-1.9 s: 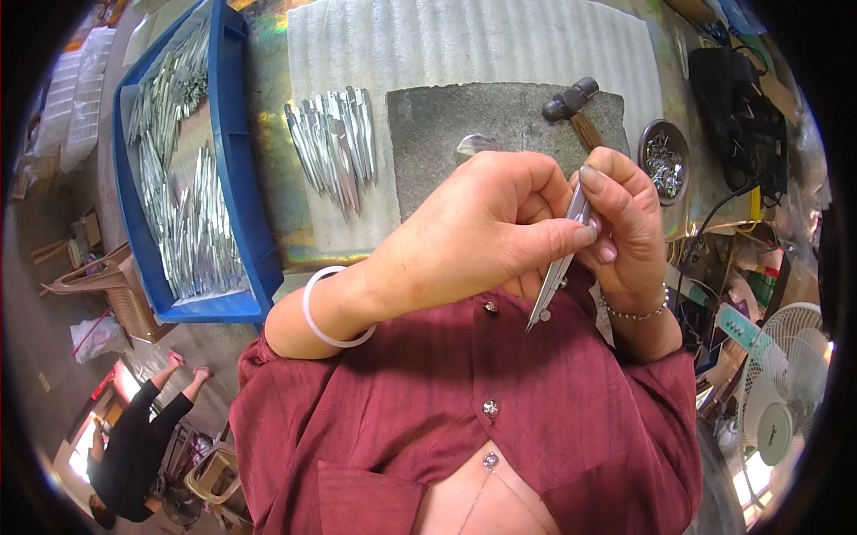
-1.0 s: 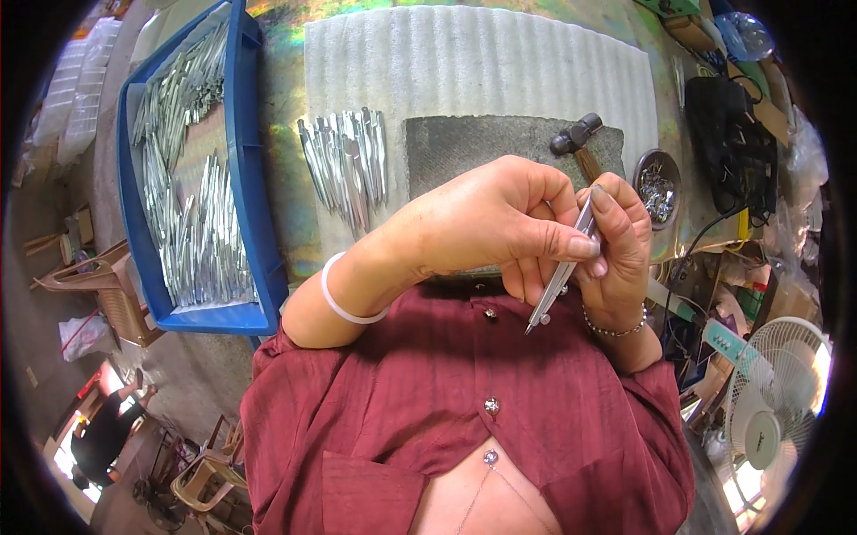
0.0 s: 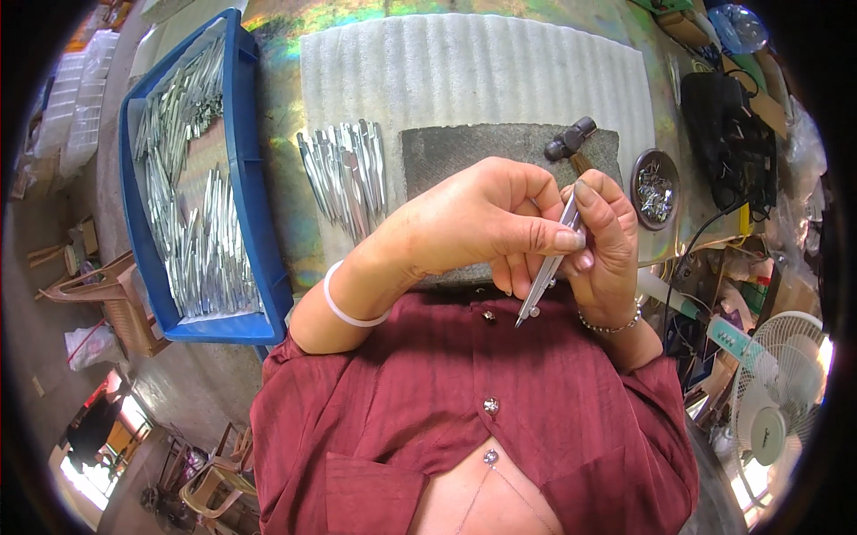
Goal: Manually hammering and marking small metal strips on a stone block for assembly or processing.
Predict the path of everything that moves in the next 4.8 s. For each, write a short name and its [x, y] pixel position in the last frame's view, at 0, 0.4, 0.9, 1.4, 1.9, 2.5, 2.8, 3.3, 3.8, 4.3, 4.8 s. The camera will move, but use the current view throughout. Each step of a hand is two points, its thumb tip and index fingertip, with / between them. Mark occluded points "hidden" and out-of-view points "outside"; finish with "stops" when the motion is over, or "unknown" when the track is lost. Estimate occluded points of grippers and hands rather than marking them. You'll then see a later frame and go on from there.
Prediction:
single metal drawing compass: [552, 259] [673, 110] [613, 83] stops
bundle of slim metal compasses: [344, 175] [344, 175] [347, 164] [353, 165] [342, 164] [317, 153] [304, 149] [293, 160] [309, 153] [269, 215] [505, 267]
left hand: [578, 236]/[556, 237] [351, 197]/[343, 194] [376, 173]/[307, 151] [355, 174]/[309, 138] [371, 167]/[315, 134] [317, 168]/[302, 126] [306, 171]/[282, 126] [301, 169]/[269, 130] [309, 152]/[284, 137] [305, 197]/[220, 188] [522, 248]/[501, 222]
right hand: [589, 184]/[586, 210] [688, 64]/[682, 71] [626, 74]/[629, 59] [592, 142]/[587, 104] [588, 171]/[586, 124] [541, 256]/[531, 213] [464, 280]/[444, 251] [490, 236]/[483, 204] [491, 235]/[482, 205] [491, 238]/[482, 210] [573, 316]/[512, 136]

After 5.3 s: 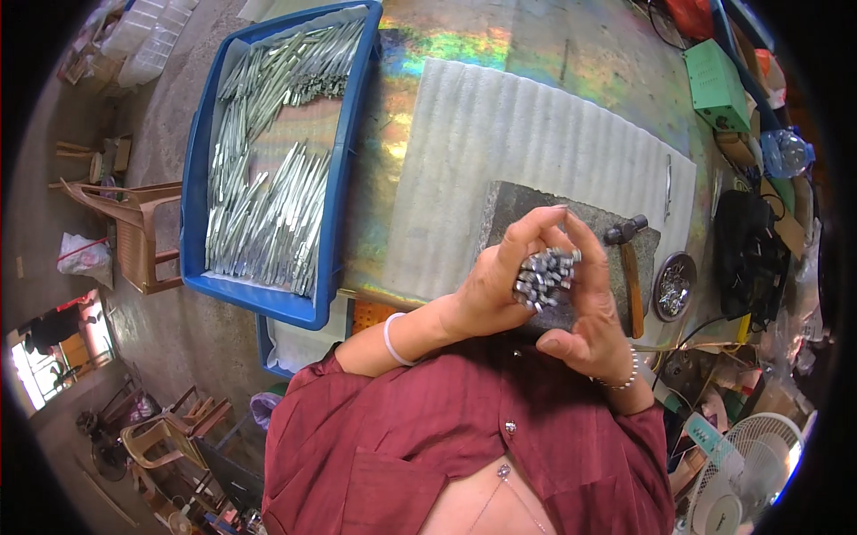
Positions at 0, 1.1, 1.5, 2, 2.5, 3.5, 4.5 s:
bundle of slim metal compasses: [546, 278] [506, 344] [553, 323] [502, 273] [513, 303] [481, 294] [489, 312]
left hand: [555, 284]/[550, 206] [545, 344]/[551, 328] [478, 238]/[529, 270] [552, 303]/[552, 298] [545, 325]/[550, 317] [499, 307]/[513, 283] [506, 335]/[521, 302]
right hand: [541, 345]/[577, 218] [547, 321]/[544, 291] [546, 342]/[554, 316] [502, 348]/[480, 287] [564, 310]/[565, 259] [487, 285]/[474, 262] [505, 298]/[492, 278]

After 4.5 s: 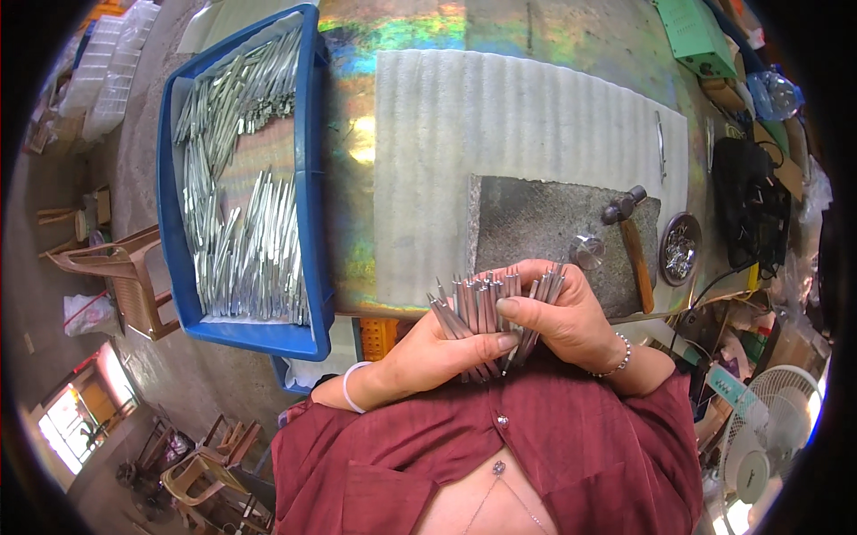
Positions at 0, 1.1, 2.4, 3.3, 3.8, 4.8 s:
bundle of slim metal compasses: [491, 318] [500, 306] [511, 296] [504, 298] [498, 298] [495, 295]
left hand: [512, 341]/[524, 301] [508, 320]/[519, 292] [511, 301]/[522, 271] [519, 299]/[531, 255] [501, 303]/[513, 267] [496, 309]/[510, 274]
right hand: [506, 302]/[489, 282] [515, 293]/[489, 281] [529, 278]/[519, 264] [518, 287]/[502, 261] [520, 274]/[497, 262] [508, 275]/[497, 264]

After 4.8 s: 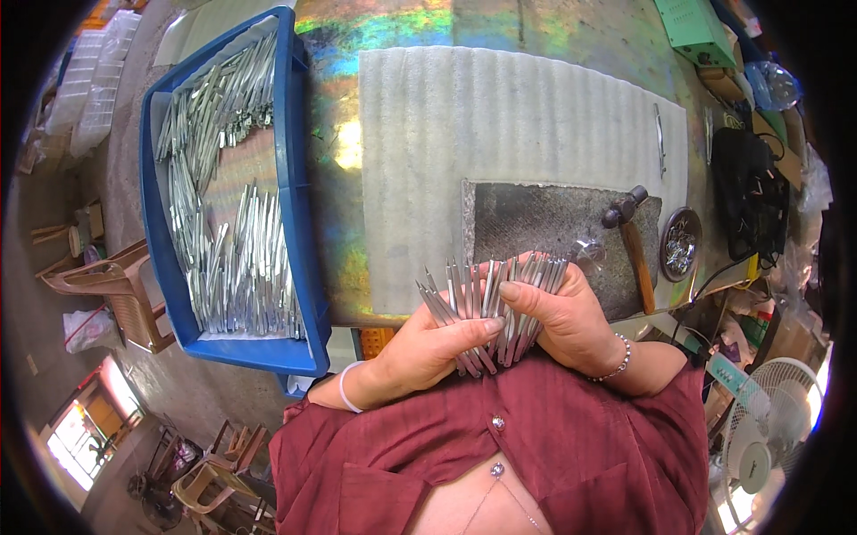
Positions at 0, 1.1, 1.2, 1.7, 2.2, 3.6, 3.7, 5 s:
bundle of slim metal compasses: [493, 308] [493, 312] [493, 311] [498, 316] [519, 316] [512, 295] [512, 294] [506, 290]
left hand: [494, 322]/[507, 284] [496, 320]/[512, 284] [498, 311]/[513, 277] [499, 326]/[515, 290] [514, 310]/[537, 297] [508, 298]/[529, 286] [507, 298]/[528, 288] [492, 290]/[518, 272]
right hand: [505, 288]/[494, 276] [501, 291]/[486, 276] [503, 292]/[486, 276] [506, 291]/[491, 283] [526, 294]/[516, 282] [515, 278]/[499, 263] [514, 276]/[499, 265] [515, 262]/[495, 250]

